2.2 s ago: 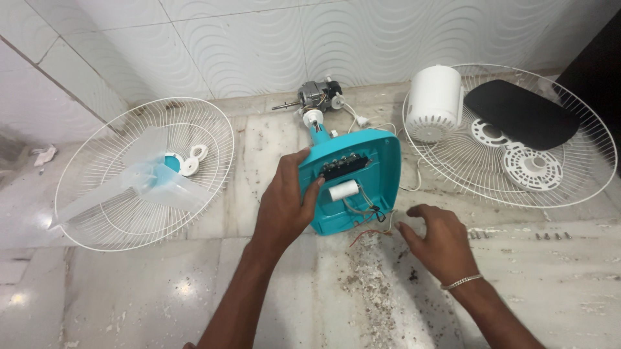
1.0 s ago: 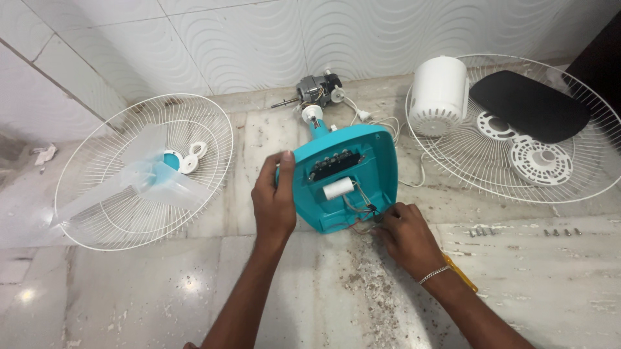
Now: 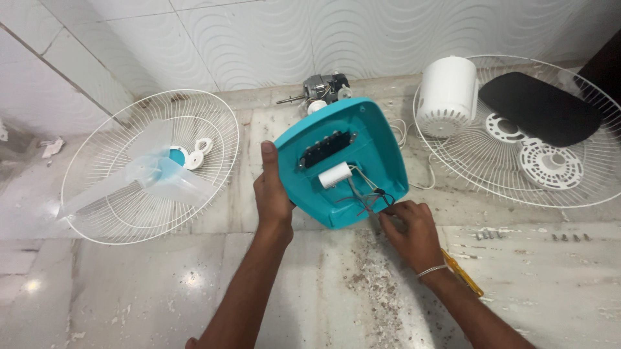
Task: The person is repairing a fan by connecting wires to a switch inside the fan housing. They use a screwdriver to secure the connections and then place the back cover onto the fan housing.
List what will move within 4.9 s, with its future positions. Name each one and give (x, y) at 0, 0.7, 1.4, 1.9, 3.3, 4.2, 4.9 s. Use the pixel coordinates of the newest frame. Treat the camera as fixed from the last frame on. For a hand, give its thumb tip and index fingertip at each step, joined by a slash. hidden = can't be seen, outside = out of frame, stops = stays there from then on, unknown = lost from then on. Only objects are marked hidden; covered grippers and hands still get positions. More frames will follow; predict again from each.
teal fan base housing with motor: (342, 163) (343, 171) (350, 177) stops
left hand: (264, 146)/(296, 175) (275, 147)/(302, 178) (293, 153)/(315, 168) (278, 146)/(287, 139) (283, 163)/(267, 144) (317, 181)/(290, 143) (325, 177)/(310, 133)
right hand: (384, 219)/(385, 211) (398, 213)/(396, 197) (417, 179)/(423, 175) (474, 195)/(488, 174) (415, 230)/(420, 210) (417, 221)/(422, 205) (429, 210)/(434, 194)

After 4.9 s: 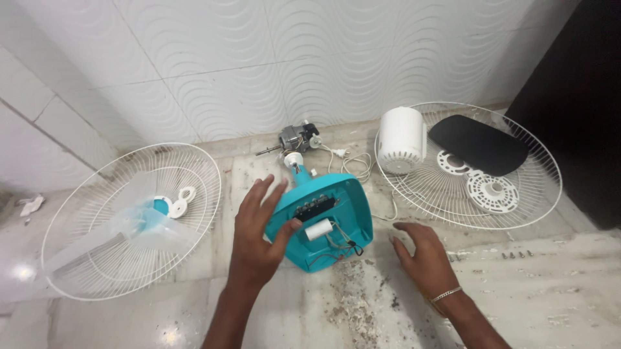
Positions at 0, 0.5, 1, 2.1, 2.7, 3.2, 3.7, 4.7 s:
teal fan base housing with motor: (321, 220) (321, 220) (323, 214) (325, 211) (317, 216) (321, 214) (318, 214) (309, 222)
black vented back cover: (478, 144) (478, 144) (478, 144) (479, 136) (478, 139) (473, 162) (457, 192) (429, 198)
left hand: (297, 223)/(282, 185) (298, 211)/(275, 179) (265, 192)/(267, 189) (262, 192)/(278, 188) (261, 196)/(285, 196) (267, 191)/(287, 216) (264, 187)/(277, 219) (230, 215)/(242, 206)
right hand: (396, 243)/(398, 228) (415, 218)/(423, 204) (463, 189)/(474, 163) (490, 156)/(497, 158) (503, 165)/(518, 157) (497, 216)/(509, 212) (491, 238)/(490, 230) (479, 225)/(481, 217)

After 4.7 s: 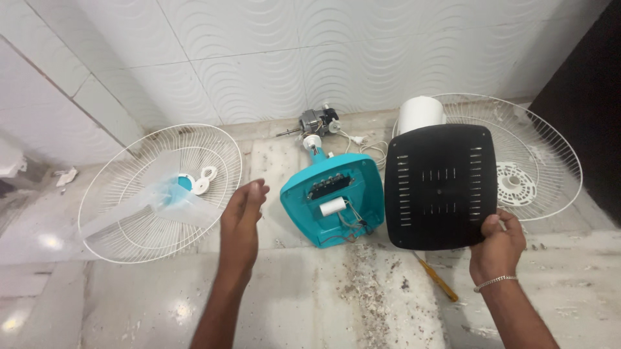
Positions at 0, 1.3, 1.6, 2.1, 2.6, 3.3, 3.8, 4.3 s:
black vented back cover: (441, 187) (415, 246) (389, 225) (376, 225) (414, 211) (438, 193) (435, 190) (435, 202)
left hand: (253, 189)/(262, 184) (360, 267)/(368, 254) (336, 240)/(334, 234) (331, 250)/(330, 229) (336, 274)/(337, 249) (351, 267)/(351, 246) (346, 264)/(349, 240) (345, 251)/(346, 237)
right hand: (488, 215)/(491, 208) (410, 260)/(409, 259) (438, 226)/(492, 198) (404, 236)/(406, 226) (440, 217)/(442, 206) (454, 215)/(454, 201) stops

